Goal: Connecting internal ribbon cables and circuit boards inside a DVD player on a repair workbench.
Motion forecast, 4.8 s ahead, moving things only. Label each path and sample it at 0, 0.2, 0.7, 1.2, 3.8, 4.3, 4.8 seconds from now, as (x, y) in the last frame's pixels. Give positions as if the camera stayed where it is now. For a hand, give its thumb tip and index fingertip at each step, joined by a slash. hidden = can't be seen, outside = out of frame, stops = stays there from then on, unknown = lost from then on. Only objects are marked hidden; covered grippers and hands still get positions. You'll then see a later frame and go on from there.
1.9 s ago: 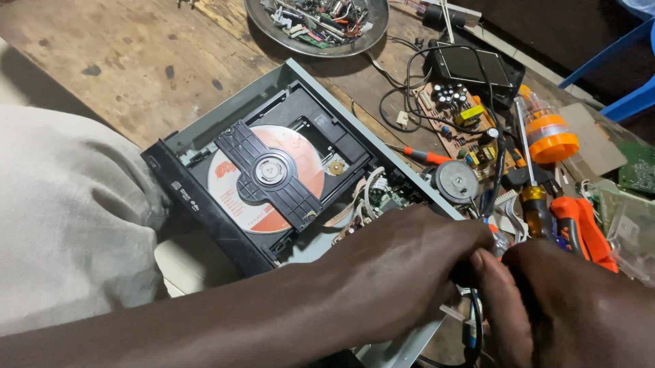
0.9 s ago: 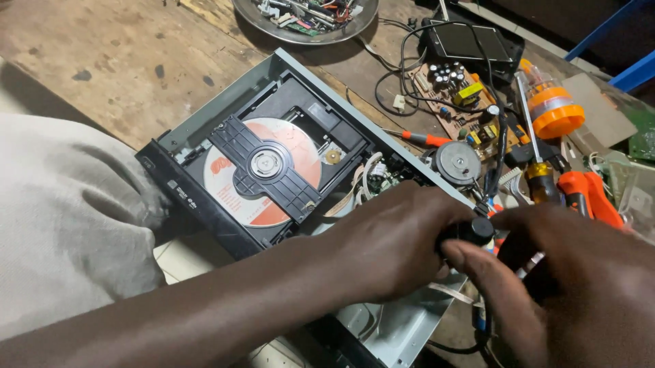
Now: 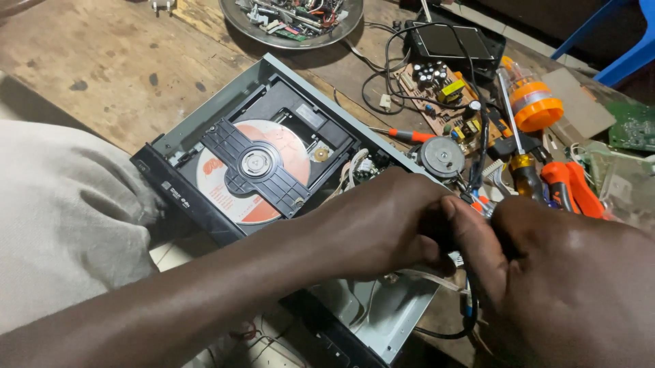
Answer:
black-handled screwdriver: (442, 229) (461, 239) (447, 242) (445, 239) hidden hidden hidden
left hand: (435, 262)/(445, 240) (433, 255)/(461, 244) (424, 257)/(451, 249) (422, 261)/(452, 259) (465, 168)/(468, 163) (480, 161)/(464, 159) (510, 157)/(509, 182)
right hand: (452, 213)/(516, 276) (451, 249)/(455, 217) (458, 246)/(459, 214) (452, 252)/(459, 233) unknown

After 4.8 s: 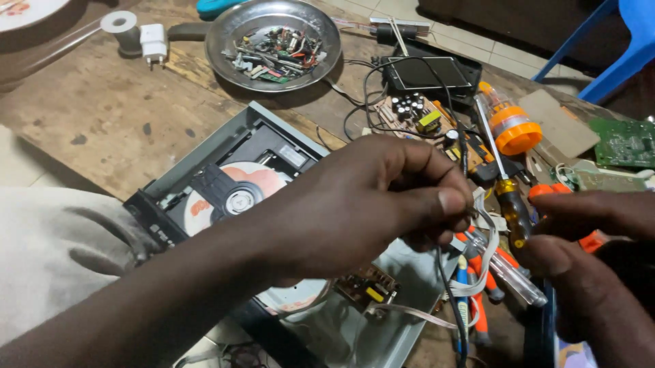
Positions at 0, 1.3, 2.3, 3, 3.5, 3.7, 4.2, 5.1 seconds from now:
black-handled screwdriver: hidden hidden (318, 292) (384, 269) (385, 251) (386, 244) (363, 246) (344, 248)
left hand: (464, 200)/(466, 223) (253, 208)/(256, 165) (259, 215)/(261, 171) (256, 211)/(259, 167) (254, 201)/(262, 171) (257, 205)/(263, 169) (257, 216)/(266, 174) (313, 278)/(343, 254)
right hand: (539, 240)/(535, 199) (345, 270)/(313, 244) (302, 258)/(304, 253) (355, 252)/(345, 206) unknown

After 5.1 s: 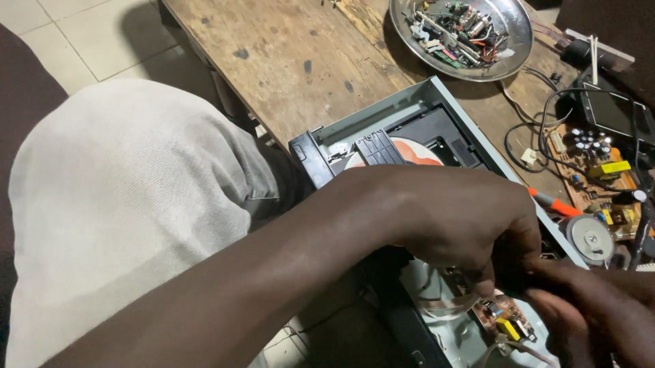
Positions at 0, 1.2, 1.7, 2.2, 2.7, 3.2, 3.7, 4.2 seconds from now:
black-handled screwdriver: (514, 278) (506, 282) (533, 285) (512, 283) (498, 280) (502, 275) (516, 289) (508, 269)
left hand: (474, 296)/(518, 286) (484, 314)/(526, 302) (491, 313)/(535, 303) (480, 293)/(499, 304) (478, 288)/(514, 310) (484, 302)/(506, 312) (494, 302)/(500, 311) (471, 282)/(493, 274)
right hand: (535, 290)/(522, 261) (526, 295)/(528, 243) (508, 276)/(534, 251) (516, 292)/(528, 245) (527, 287)/(528, 257) (491, 278)/(533, 253) (484, 293)/(484, 259) (518, 295)/(538, 237)

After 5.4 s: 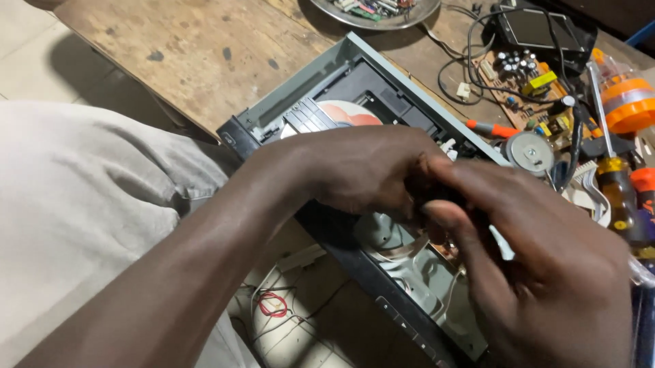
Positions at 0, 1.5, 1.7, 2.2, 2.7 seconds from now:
black-handled screwdriver: (442, 195) (450, 210) (428, 216) (441, 207) (488, 187)
left hand: (423, 226)/(453, 221) (427, 235)/(490, 213) (399, 217)/(487, 211) (419, 236)/(465, 229) (476, 238)/(493, 217)
right hand: (440, 208)/(432, 168) (429, 216)/(442, 184) (423, 231)/(428, 184) (426, 222)/(432, 185) (540, 228)/(556, 154)

